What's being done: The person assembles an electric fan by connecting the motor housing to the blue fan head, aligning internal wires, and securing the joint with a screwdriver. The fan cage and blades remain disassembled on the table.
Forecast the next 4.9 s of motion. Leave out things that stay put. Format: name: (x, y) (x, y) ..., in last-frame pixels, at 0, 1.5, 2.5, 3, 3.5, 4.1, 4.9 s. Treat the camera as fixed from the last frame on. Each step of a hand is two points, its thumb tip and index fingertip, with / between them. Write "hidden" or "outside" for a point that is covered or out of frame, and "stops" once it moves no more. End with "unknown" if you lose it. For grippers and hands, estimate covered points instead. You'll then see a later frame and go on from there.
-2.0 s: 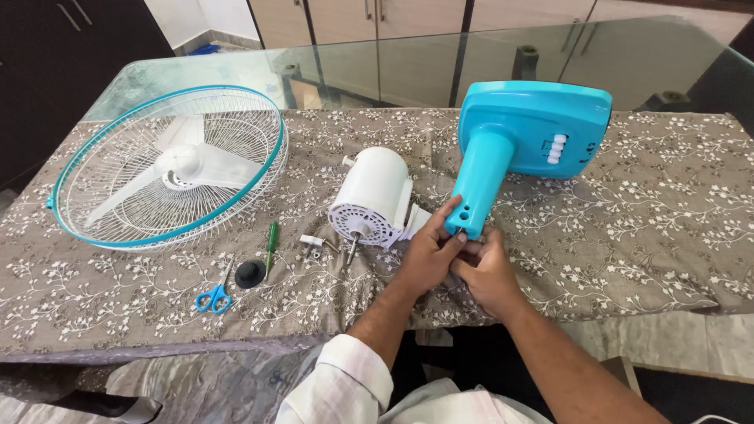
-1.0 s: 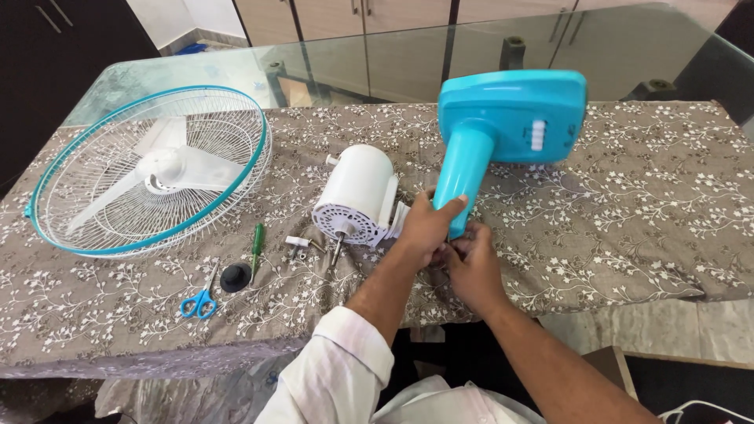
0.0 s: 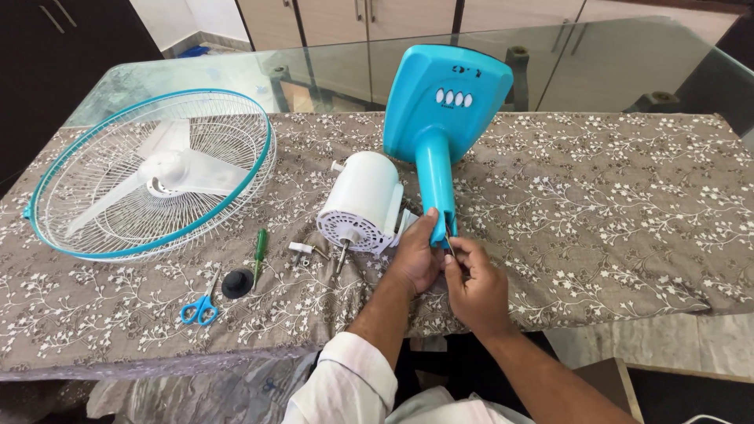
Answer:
blue fan base with neck: (441, 127) (444, 126) (443, 114) (448, 111) (434, 113) stops
bundle of thin motor wires: (450, 245) (459, 239) (456, 248) (457, 252) (458, 247) (462, 246) (464, 238)
left hand: (431, 210)/(449, 220) (436, 209)/(453, 217) (440, 211)/(449, 207) stops
right hand: (449, 259)/(453, 241) (463, 248)/(469, 227) (456, 251)/(455, 252) (459, 247)/(463, 249) (458, 252)/(458, 247) (467, 252)/(469, 246) (466, 246)/(469, 246)

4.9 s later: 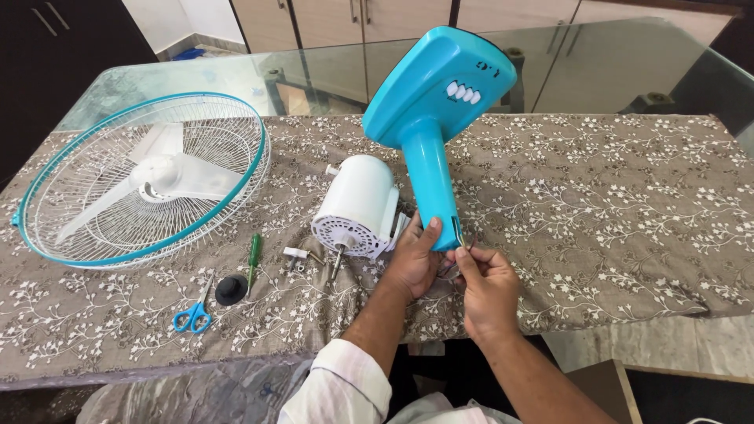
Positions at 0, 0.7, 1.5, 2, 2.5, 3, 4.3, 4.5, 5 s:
blue fan base with neck: (430, 118) (433, 118) (430, 119) (429, 118) (433, 117) (447, 120) (562, 182) (557, 180) (553, 178)
bundle of thin motor wires: (459, 243) (456, 249) (456, 243) (457, 244) (451, 264) (453, 269) hidden hidden (451, 266)
left hand: (437, 218)/(444, 209) (437, 219)/(444, 209) (439, 217)/(444, 207) (440, 218)/(444, 209) (440, 220)/(443, 207) (458, 229)/(448, 205) (454, 229)/(460, 212) (457, 229)/(456, 212) (464, 282)/(438, 229)
right hand: (461, 251)/(464, 251) (455, 248)/(461, 234) (453, 251)/(452, 246) (458, 249)/(458, 247) (456, 249)/(455, 245) (466, 258)/(483, 254) (463, 260)/(481, 237) (464, 257)/(484, 232) (470, 245)/(483, 229)

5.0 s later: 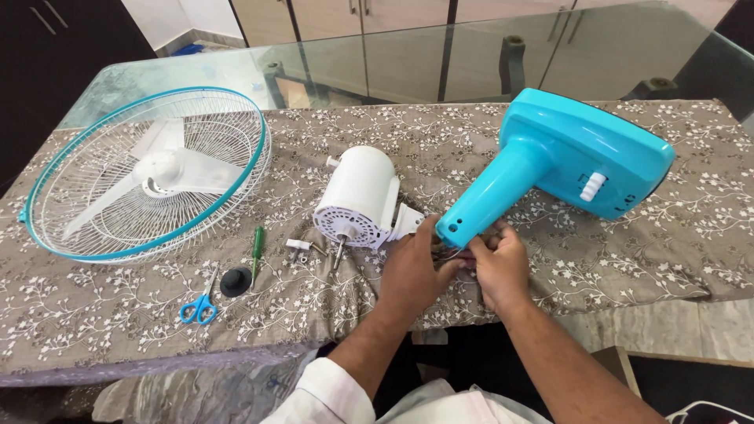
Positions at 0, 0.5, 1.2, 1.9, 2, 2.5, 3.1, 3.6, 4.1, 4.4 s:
blue fan base with neck: (549, 163) (547, 162) (544, 161) (582, 193) (577, 188) stops
left hand: (462, 268)/(435, 216) (449, 251)/(442, 244) (448, 249)/(442, 242) (440, 243)/(431, 225) (439, 241)/(432, 219) (438, 241)/(434, 219) (435, 240)/(435, 222) (437, 242)/(436, 225) (434, 243)/(435, 219) (431, 240)/(440, 238)
right hand: (468, 232)/(480, 217) (462, 237)/(477, 221) (479, 203)/(478, 210) (483, 220)/(485, 214) (481, 224)/(484, 212) (470, 236)/(475, 240) (464, 245)/(451, 244) (465, 247)/(465, 248) (465, 254)/(460, 248) (475, 251)/(473, 249)

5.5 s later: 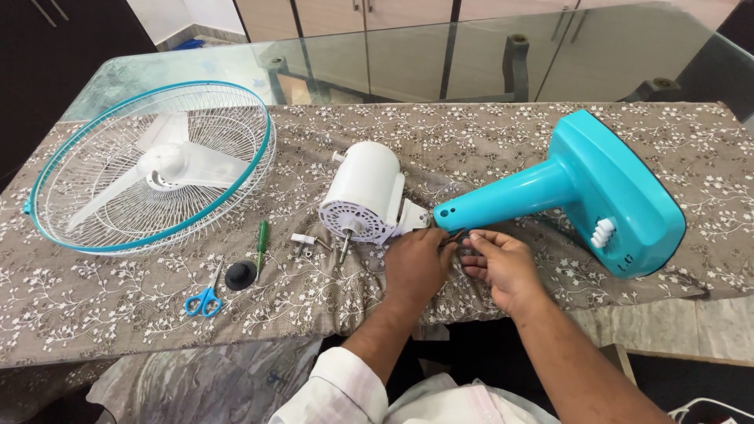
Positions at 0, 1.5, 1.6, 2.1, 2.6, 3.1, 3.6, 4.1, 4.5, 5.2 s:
blue fan base with neck: (580, 191) (587, 190) (587, 191) (589, 187) (559, 167) (527, 128) (483, 124) (491, 122) (491, 125) (483, 127)
bundle of thin motor wires: (456, 237) (463, 231) (463, 233) (468, 246) (464, 239) (460, 233) (455, 236) (460, 230) (462, 224) (465, 226)
left hand: (454, 246)/(444, 235) (451, 242)/(450, 241) (453, 247)/(451, 248) (455, 250)/(449, 254) (448, 244)/(445, 251) (451, 242)/(448, 254) (465, 250)/(445, 248) (457, 240)/(448, 232) (453, 237)/(455, 223) (464, 235)/(459, 227)
right hand: (475, 237)/(471, 237) (509, 209)/(493, 201) (512, 211)/(494, 201) (527, 211)/(491, 204) (499, 212)/(471, 194) (500, 195)/(458, 196) (472, 196)/(451, 211) (479, 194)/(453, 205) (489, 194)/(456, 203) (492, 193)/(459, 200)

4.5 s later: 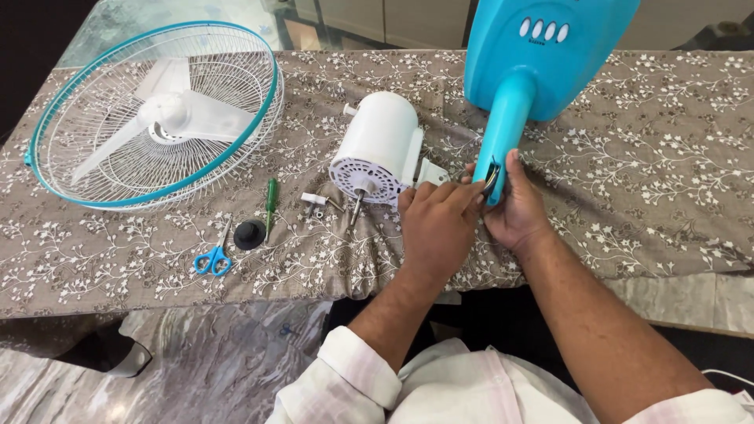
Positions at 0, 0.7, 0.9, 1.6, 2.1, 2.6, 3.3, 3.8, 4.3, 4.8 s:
blue fan base with neck: (530, 68) (520, 70) (521, 69) (520, 70) (522, 70) (521, 70) (519, 69) (523, 70) (543, 74) (594, 91)
left hand: (477, 198)/(480, 183) (489, 197)/(485, 187) (493, 200)/(485, 192) (486, 195)/(470, 196) (482, 198)/(455, 179) (482, 192)/(460, 179) (480, 192)/(477, 177) (488, 192)/(457, 163) (485, 194)/(465, 194) (467, 190)/(462, 188)
right hand: (519, 151)/(480, 160) (522, 150)/(483, 158) (523, 151)/(485, 157) (511, 157)/(478, 162) (505, 167)/(475, 165) (503, 169)/(474, 169) (500, 167)/(481, 168) (503, 170)/(475, 167) (501, 173)/(483, 163) (496, 191)/(496, 157)

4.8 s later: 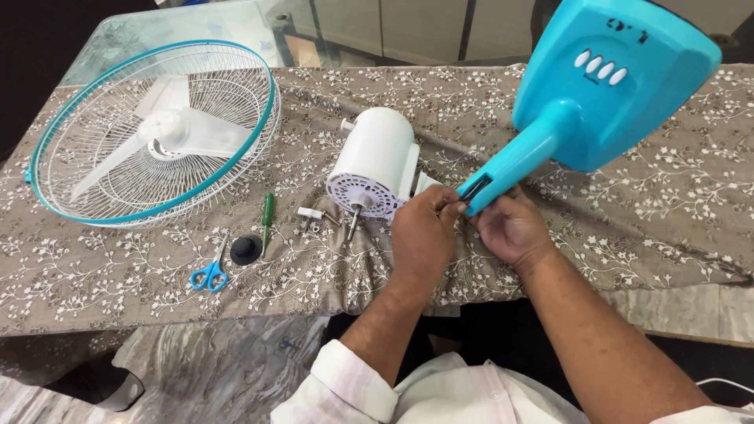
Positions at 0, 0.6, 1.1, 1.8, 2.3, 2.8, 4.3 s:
blue fan base with neck: (582, 106) (565, 103) (589, 110) (618, 128) (640, 185) (640, 182) (632, 190)
white fan motor housing: (373, 163) (373, 163) (373, 163) (373, 163) (358, 160) (368, 162) (360, 161)
bundle of thin motor wires: (470, 194) (469, 204) (468, 214) (464, 214) (428, 196) (446, 206) (429, 197)
left hand: (460, 203)/(455, 201) (467, 214)/(445, 206) (450, 211)/(435, 211) (446, 207)/(453, 213) (444, 196)/(447, 196) (426, 205)/(447, 209) (428, 195)/(440, 195)
right hand: (489, 203)/(489, 170) (532, 173)/(489, 176) (509, 182)/(495, 172) (512, 196)/(510, 164) (505, 212)/(507, 164) (504, 210)/(505, 163) (496, 209)/(495, 166)

